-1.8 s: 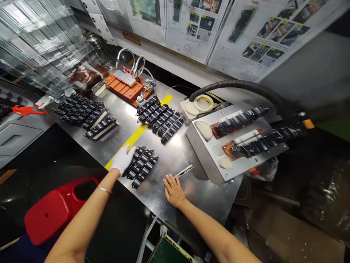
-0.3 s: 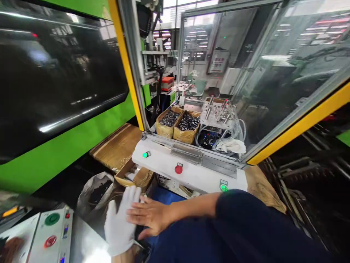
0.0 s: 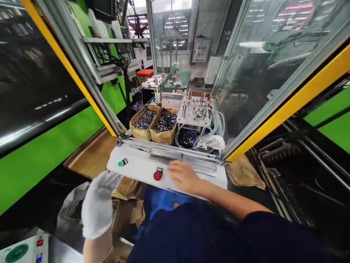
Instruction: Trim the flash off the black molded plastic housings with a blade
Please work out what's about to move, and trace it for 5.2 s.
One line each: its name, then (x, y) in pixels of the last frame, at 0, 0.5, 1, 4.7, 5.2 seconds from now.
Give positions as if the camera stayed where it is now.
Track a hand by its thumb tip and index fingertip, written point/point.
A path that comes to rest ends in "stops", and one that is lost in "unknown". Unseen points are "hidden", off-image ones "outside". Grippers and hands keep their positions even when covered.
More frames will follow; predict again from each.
flat silver metal plate: (164, 156) (170, 154) (169, 149) (172, 153) (172, 153)
left hand: (96, 185)/(106, 176) (161, 155)/(162, 151) (156, 153)/(157, 145) (146, 153)/(147, 149) (136, 130)/(138, 122)
right hand: (168, 178)/(166, 176) (181, 154)/(185, 159) (183, 145)/(187, 153) (151, 118)/(148, 112) unknown

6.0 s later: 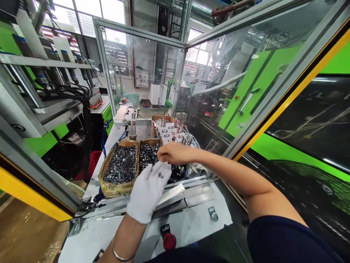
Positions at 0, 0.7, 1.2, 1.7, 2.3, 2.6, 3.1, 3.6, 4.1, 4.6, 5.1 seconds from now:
handful of metal ring inserts: (160, 175) (156, 176) (156, 176) (155, 177) (157, 176) (157, 175) (158, 170) (156, 160) (145, 170) (143, 171) (141, 172)
left hand: (152, 168)/(158, 160) (152, 173)/(153, 162) (153, 176)/(153, 161) (151, 178)/(150, 161) (153, 176)/(152, 162) (151, 174)/(152, 162) (148, 164)/(155, 156) (152, 168)/(152, 154) (147, 174)/(144, 160) (143, 171)/(144, 160) (138, 173)/(140, 161)
right hand: (163, 156)/(161, 160) (187, 135)/(183, 137) (187, 135)/(183, 138) (191, 132)/(185, 133) (190, 137)/(186, 138) (194, 141)/(183, 134) (160, 176)/(158, 173) (161, 150)/(159, 153) (181, 125)/(180, 125) (180, 122)/(178, 123) (177, 121)/(174, 122)

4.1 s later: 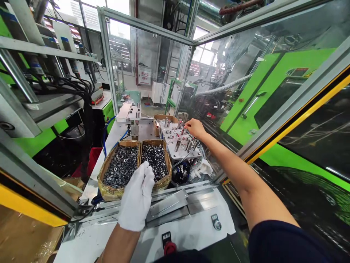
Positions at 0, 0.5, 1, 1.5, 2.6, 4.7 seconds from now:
handful of metal ring inserts: (148, 175) (146, 175) (143, 177) (146, 168) hidden hidden
left hand: (150, 180)/(147, 165) (145, 176)/(146, 163) (140, 178)/(142, 164) (133, 167)/(146, 156) (126, 177)/(128, 161) (144, 160)/(151, 154)
right hand: (185, 127)/(184, 127) (184, 124)/(182, 124) (181, 122)/(178, 123) (149, 167)/(151, 166) (167, 124)/(170, 122) (172, 128)/(170, 129)

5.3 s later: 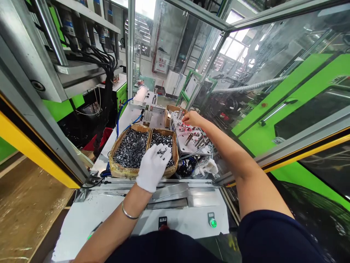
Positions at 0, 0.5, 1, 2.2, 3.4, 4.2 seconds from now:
left hand: (154, 149)/(160, 145) (153, 147)/(160, 145) (160, 151)/(162, 146) (154, 149)/(159, 145) (162, 148)/(164, 144) (165, 147)/(167, 144)
right hand: (185, 123)/(181, 123) (168, 139)/(167, 140) (186, 117)/(184, 119) (179, 120)/(177, 121) unknown

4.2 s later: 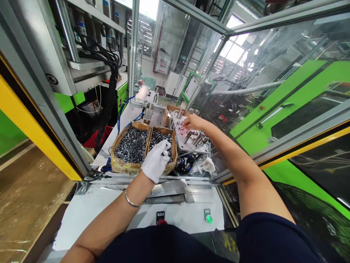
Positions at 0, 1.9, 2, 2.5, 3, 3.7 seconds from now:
left hand: (165, 144)/(167, 141) (168, 136)/(169, 136) (168, 139)/(168, 136) (164, 137)/(169, 141) (170, 131)/(170, 144) (163, 143)/(163, 132)
right hand: (185, 127)/(183, 127) (195, 128)/(193, 130) (197, 131)/(195, 132) (198, 132)/(195, 133) (170, 141)/(167, 141) (199, 137)/(195, 140)

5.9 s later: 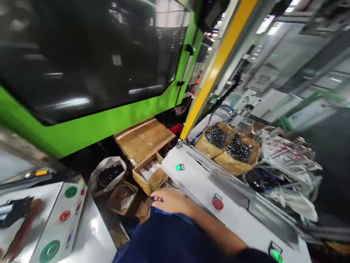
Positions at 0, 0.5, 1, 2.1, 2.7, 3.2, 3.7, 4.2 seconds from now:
right hand: (152, 206)/(149, 199) (124, 227)/(123, 223) outside outside/(19, 258) outside outside outside outside

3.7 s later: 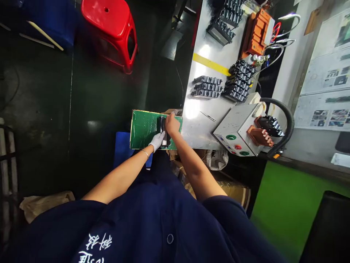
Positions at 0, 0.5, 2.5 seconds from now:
small beige pad: (168, 117) (168, 114) (201, 123)
right hand: (167, 121)/(169, 122) (167, 117)/(169, 119) (208, 116)/(209, 115)

